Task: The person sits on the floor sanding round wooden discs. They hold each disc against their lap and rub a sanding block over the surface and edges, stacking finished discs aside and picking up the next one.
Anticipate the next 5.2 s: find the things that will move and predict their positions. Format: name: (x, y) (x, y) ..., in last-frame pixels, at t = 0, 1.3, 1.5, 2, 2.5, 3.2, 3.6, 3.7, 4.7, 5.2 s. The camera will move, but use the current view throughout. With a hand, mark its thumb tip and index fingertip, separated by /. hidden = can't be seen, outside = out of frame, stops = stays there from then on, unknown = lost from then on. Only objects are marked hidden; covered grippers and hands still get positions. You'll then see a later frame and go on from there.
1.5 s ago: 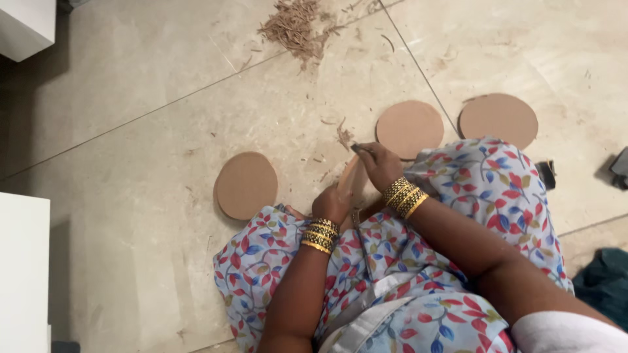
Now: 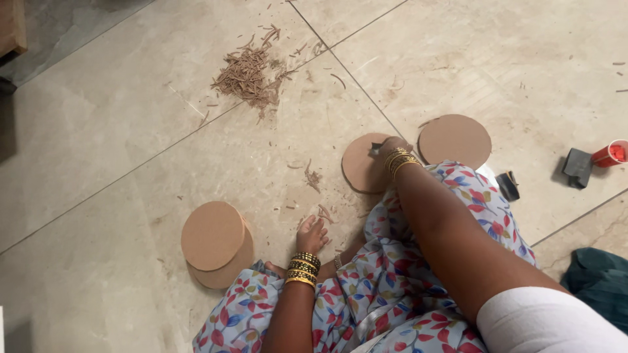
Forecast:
round wooden disc: (372, 163) (314, 215) (316, 223) (329, 226) (331, 227) (330, 229) (326, 220) (324, 216) (331, 227) (323, 222)
folded dark sandpaper piece: (376, 149) (408, 137) (413, 139) (426, 146) (439, 153) (327, 191) (334, 186) (336, 183) (335, 186) (347, 170)
left hand: (323, 216)/(317, 212) (294, 220)/(276, 205) (300, 218)/(287, 204) (314, 220)/(299, 206) (317, 220)/(301, 205) (319, 221)/(302, 205) (311, 217)/(298, 212) (305, 215)/(296, 217) (297, 215)/(298, 226) (284, 215)/(292, 226)
right hand: (365, 155)/(385, 149) (398, 142)/(414, 140) (441, 158)/(445, 141) (463, 138)/(466, 136) (440, 144)/(444, 142) (334, 194)/(330, 189) (341, 191)/(333, 189) (341, 189)/(335, 186) (340, 194)/(343, 202) (348, 176)/(339, 181)

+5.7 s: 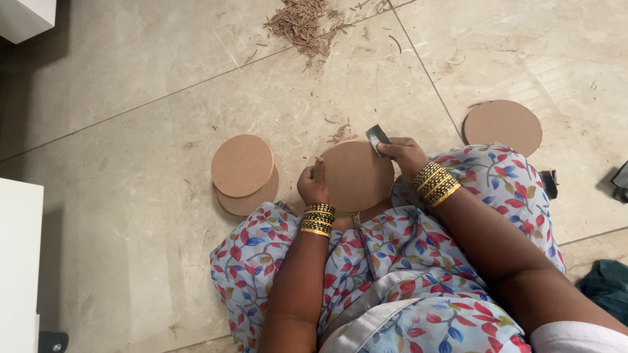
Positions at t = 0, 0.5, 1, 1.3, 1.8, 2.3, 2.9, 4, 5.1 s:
round wooden disc: (356, 176) (356, 174) (360, 179) (360, 179) (363, 187) (334, 162) (351, 154) (349, 170) (343, 168)
folded dark sandpaper piece: (378, 138) (376, 135) (370, 143) (378, 135) (360, 152) (387, 137) (394, 127) hidden (383, 153)
left hand: (320, 159)/(324, 172) (318, 159)/(321, 173) (332, 162)/(328, 175) (336, 161)/(330, 173) (362, 173)/(350, 174) (293, 170)/(307, 171) (321, 164)/(324, 164) (304, 163)/(320, 169) (299, 164)/(315, 168)
right hand: (379, 145)/(376, 153) (381, 142)/(373, 143) (376, 149)/(372, 153) (380, 136)/(372, 141) (368, 156)/(365, 156) (390, 141)/(382, 144) (392, 138)/(387, 132) (383, 144)/(379, 157) (384, 150)/(377, 161)

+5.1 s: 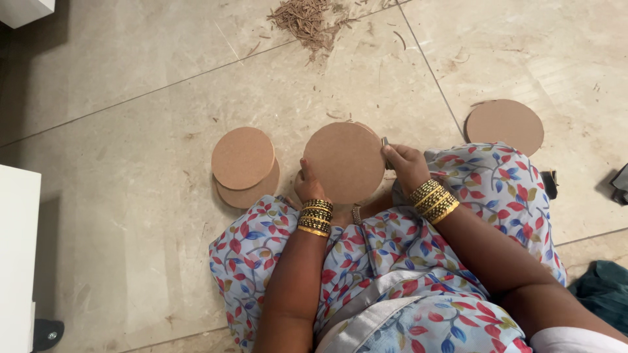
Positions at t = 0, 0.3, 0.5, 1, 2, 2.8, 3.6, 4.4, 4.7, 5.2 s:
round wooden disc: (344, 163) (342, 162) (346, 163) (344, 162) (356, 174) (360, 179) (377, 165) (373, 166) (371, 167) (376, 162)
folded dark sandpaper piece: (386, 149) (390, 145) (384, 145) (383, 144) (387, 145) (359, 151) (359, 163) (365, 160) (379, 147) (392, 135)
left hand: (301, 158)/(316, 163) (298, 160)/(315, 163) (304, 158)/(318, 163) (300, 160)/(317, 163) (350, 163)/(340, 166) (358, 171)/(350, 163) (368, 178)/(361, 172) (367, 180)/(360, 166) stops
right hand: (387, 146)/(380, 157) (401, 140)/(389, 148) (387, 145)/(379, 153) (388, 145)/(375, 152) (387, 143)/(386, 140) (366, 155)/(363, 148) (365, 162)/(363, 152) (371, 158)/(375, 155) (382, 148)/(385, 152) (392, 133)/(395, 137)

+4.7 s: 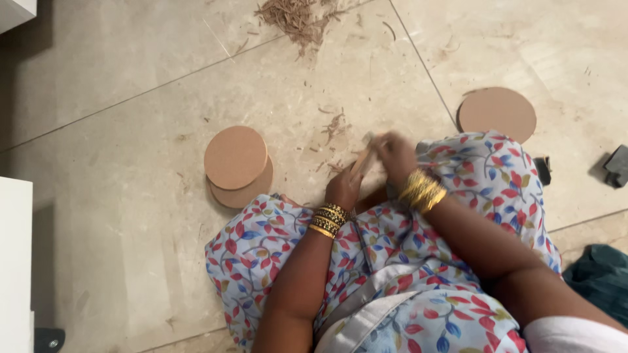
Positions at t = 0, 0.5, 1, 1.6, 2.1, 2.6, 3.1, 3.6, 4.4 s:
round wooden disc: (364, 161) (369, 156) (370, 157) (375, 150) (375, 152) (367, 159) (365, 160) (360, 168) (365, 160)
folded dark sandpaper piece: (371, 140) (383, 128) (383, 127) (359, 154) (359, 153) (372, 136) (372, 134) (369, 143) (352, 157)
right hand: (374, 141)/(377, 146) (383, 126)/(387, 130) (385, 128)/(389, 131) (368, 153)/(373, 154) (364, 156)/(370, 158) (375, 142)/(381, 151) (376, 140)/(383, 142) (374, 144)/(378, 144) (356, 163)/(363, 162)

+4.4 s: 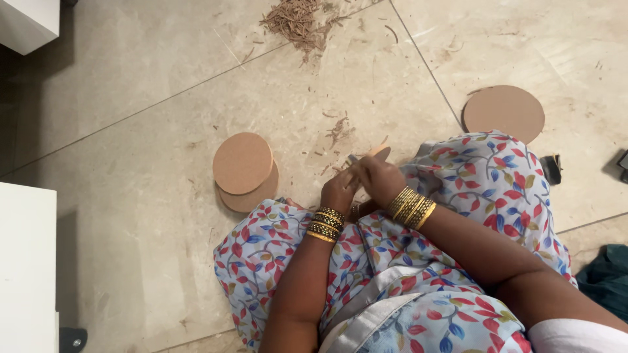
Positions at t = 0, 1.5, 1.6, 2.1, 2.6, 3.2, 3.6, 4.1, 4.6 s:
folded dark sandpaper piece: (353, 161) (382, 142) (377, 143) (377, 141) (380, 140) (371, 142) (381, 140) (345, 163) (376, 144)
right hand: (357, 167)/(364, 165) (384, 138)/(386, 144) (378, 142)/(380, 143) (375, 139)/(377, 143) (377, 135)/(382, 140) (371, 143)/(376, 149) (380, 137)/(386, 142) (346, 170)/(354, 168) (377, 140)/(380, 145)

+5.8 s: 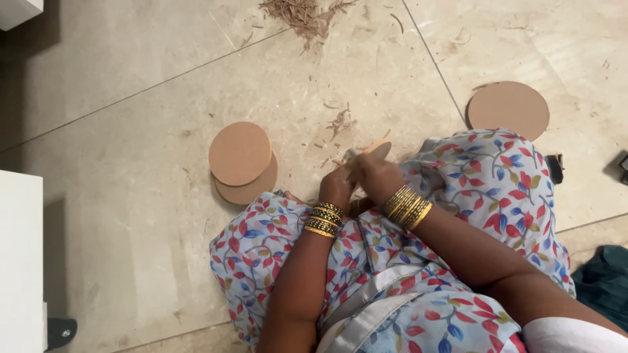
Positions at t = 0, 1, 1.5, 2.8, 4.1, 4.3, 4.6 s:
round wooden disc: (367, 160) (359, 174) (354, 166) (237, 161) stops
round wooden disc: (508, 112) (508, 112) (508, 112) (508, 112) (397, 99) (347, 148) (350, 156)
folded dark sandpaper piece: (351, 155) (356, 146) (388, 139) hidden (447, 92) (401, 128) (397, 128)
left hand: (359, 172)/(353, 165) (358, 170)/(352, 165) (346, 164)/(336, 160) (278, 149)/(260, 145) (336, 153)/(330, 151) (311, 150)/(315, 150) (316, 148)/(323, 152)
right hand: (355, 164)/(363, 163) (361, 149)/(365, 153) (389, 133)/(389, 139) (503, 56)/(506, 61) (425, 94)/(433, 94) (385, 132)/(386, 132) (397, 131)/(392, 126)

